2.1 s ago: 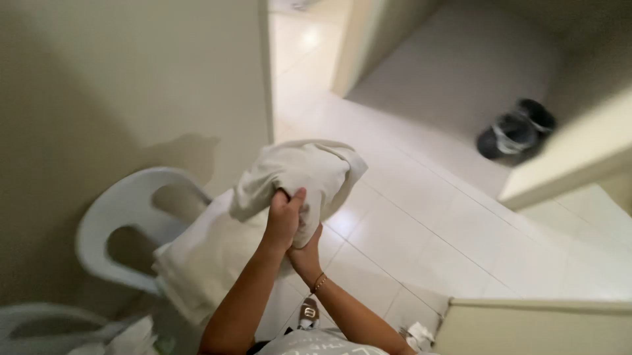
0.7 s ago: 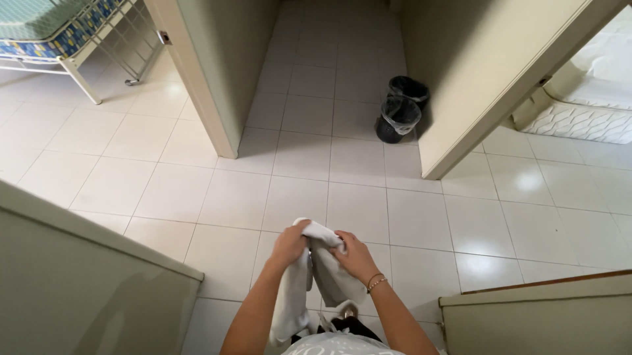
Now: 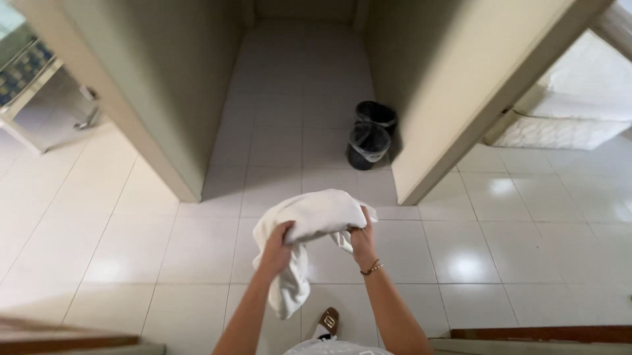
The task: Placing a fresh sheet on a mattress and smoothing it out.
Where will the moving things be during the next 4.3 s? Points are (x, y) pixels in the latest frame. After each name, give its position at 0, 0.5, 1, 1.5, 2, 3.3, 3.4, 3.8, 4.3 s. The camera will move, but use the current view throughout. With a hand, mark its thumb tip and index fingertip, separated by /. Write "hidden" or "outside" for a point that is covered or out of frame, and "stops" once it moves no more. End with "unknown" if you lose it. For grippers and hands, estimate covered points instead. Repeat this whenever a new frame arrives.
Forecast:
white bed sheet: (311, 219) (391, 214) (427, 249) (466, 221) (491, 190) (552, 235) (545, 239) (505, 232) (394, 198)
left hand: (291, 245)/(293, 223) (370, 210)/(378, 196) (438, 197)/(440, 192) (443, 212)/(454, 202) (481, 189)/(502, 173) (609, 195)/(608, 201) (615, 211)/(621, 216) (525, 231)/(559, 256) (382, 206)/(381, 217)
right hand: (350, 222)/(348, 205) (379, 233)/(412, 207) (478, 270)/(469, 259) (484, 216)/(493, 210) (511, 210)/(502, 201) (577, 324)/(574, 333) (555, 327)/(554, 333) (492, 275)/(495, 282) (386, 201)/(372, 217)

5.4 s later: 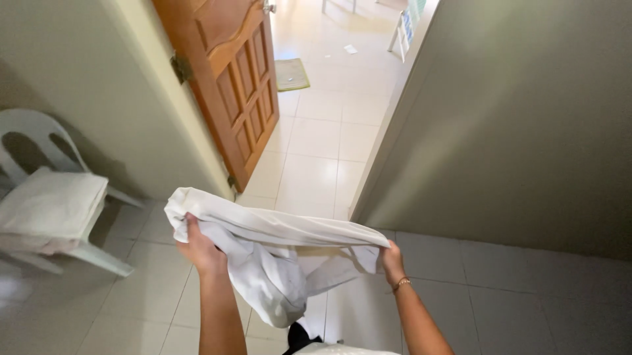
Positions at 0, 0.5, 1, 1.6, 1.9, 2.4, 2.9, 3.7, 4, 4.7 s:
white bed sheet: (272, 251) (311, 180) (328, 149) (291, 112) (263, 99) (257, 103) (251, 108) (295, 102) (297, 97) (291, 84)
left hand: (186, 216)/(187, 206) (317, 195)/(299, 157) (321, 126)/(319, 124) (240, 88)/(241, 92) (226, 92)/(199, 88) (246, 90)/(241, 89) (221, 92)/(216, 93) (277, 77)/(257, 59) (276, 78)/(273, 82) (280, 73)/(270, 71)
right hand: (381, 240)/(379, 243) (330, 167)/(324, 166) (331, 137)/(342, 117) (323, 89)/(313, 90) (289, 68)/(275, 68) (250, 73)/(245, 68) (287, 90)/(287, 92) (281, 81)/(273, 78) (285, 72)/(281, 66) (301, 65)/(294, 64)

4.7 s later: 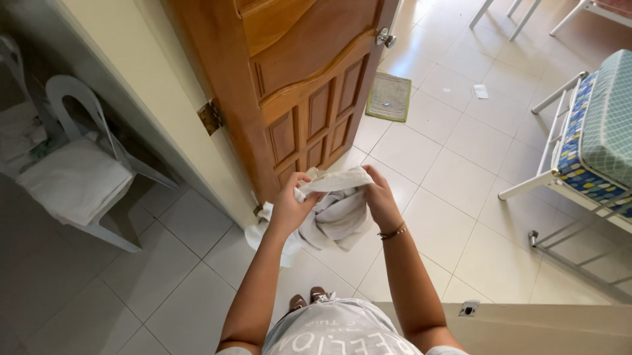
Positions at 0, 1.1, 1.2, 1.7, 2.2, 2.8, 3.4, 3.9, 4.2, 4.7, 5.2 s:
white bed sheet: (331, 209) (296, 197) (298, 195) (325, 218) (332, 229) (317, 237) (310, 234) (317, 236) (314, 241) (326, 251) (316, 263)
left hand: (320, 192)/(308, 183) (272, 196)/(268, 190) (272, 194)/(268, 189) (312, 198)/(299, 170) (309, 193)/(314, 191) (294, 184)/(296, 183) (277, 192)/(276, 185) (301, 219)/(301, 221) (301, 217)/(300, 209) (314, 211)/(319, 203) (301, 203)/(300, 195)
right hand: (361, 182)/(352, 175) (317, 162)/(310, 154) (320, 166)/(312, 160) (335, 181)/(327, 170) (343, 181)/(340, 165) (331, 195)/(321, 184) (332, 185)/(320, 177) (337, 172)/(335, 174) (336, 180)/(323, 177) (325, 196)/(312, 189) (318, 209)/(306, 210)

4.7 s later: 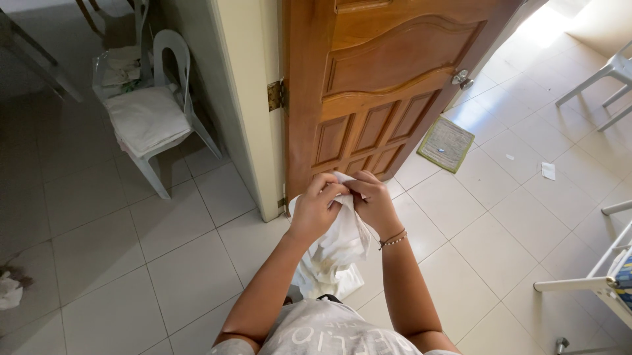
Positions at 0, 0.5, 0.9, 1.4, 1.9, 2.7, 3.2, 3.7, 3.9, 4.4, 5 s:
white bed sheet: (334, 245) (321, 251) (320, 247) (314, 243) (315, 241) (316, 247) (314, 248) (313, 250) (312, 248) (315, 239) (322, 250)
left hand: (337, 202)/(345, 194) (327, 190)/(329, 182) (321, 190)/(331, 173) (311, 178)/(320, 162) (314, 180)/(316, 170) (328, 200)/(314, 195) (312, 185)/(312, 192) (317, 194)/(310, 193) (304, 185)/(305, 194) (304, 179)/(306, 183) (329, 195)/(323, 198)
right hand: (352, 195)/(342, 182) (341, 202)/(330, 196) (344, 203)/(336, 195) (320, 197)/(333, 178) (326, 185)/(328, 175) (336, 187)/(339, 195) (334, 199)/(323, 186) (325, 201)/(318, 192) (326, 200)/(324, 189) (331, 189)/(321, 192) (366, 177)/(333, 183)

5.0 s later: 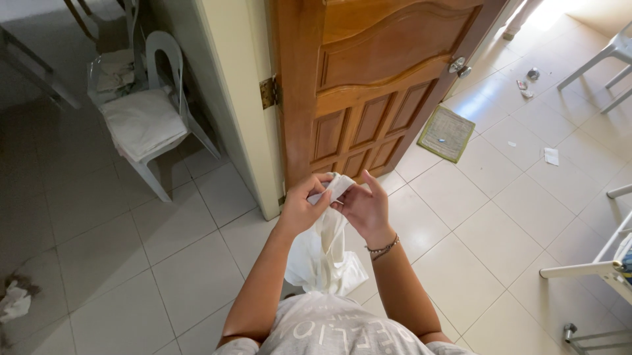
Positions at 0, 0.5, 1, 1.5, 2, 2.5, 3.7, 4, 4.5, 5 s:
white bed sheet: (324, 247) (332, 247) (323, 255) (317, 254) (322, 250) (326, 243) (300, 173) (286, 167) (253, 175) (222, 239)
left hand: (329, 191)/(323, 194) (340, 198)/(340, 173) (304, 190)/(311, 176) (300, 185)/(306, 173) (312, 189)/(319, 173) (315, 188)/(321, 179) (86, 130)/(83, 127) (58, 122)/(63, 117) outside outside
right hand: (365, 171)/(332, 178) (363, 177)/(331, 182) (315, 205)/(316, 198) (315, 200)/(313, 194) (331, 196)/(333, 183) (342, 198)/(338, 186) (491, 141)/(499, 135) (507, 122)/(504, 116) (467, 99)/(460, 88) (387, 134)/(381, 130)

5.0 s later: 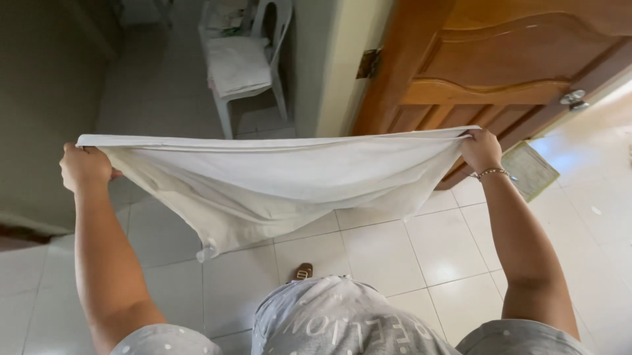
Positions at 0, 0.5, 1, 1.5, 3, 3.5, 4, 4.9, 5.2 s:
white bed sheet: (281, 179) (234, 230) (161, 276) (40, 262) (76, 37) outside outside outside outside
left hand: (84, 146)/(84, 151) outside/(5, 238) outside outside outside outside outside outside outside
right hand: (468, 140)/(462, 135) (402, 137)/(390, 142) (254, 150)/(245, 154) (68, 179)/(60, 172) (164, 9)/(163, 5) outside outside outside outside

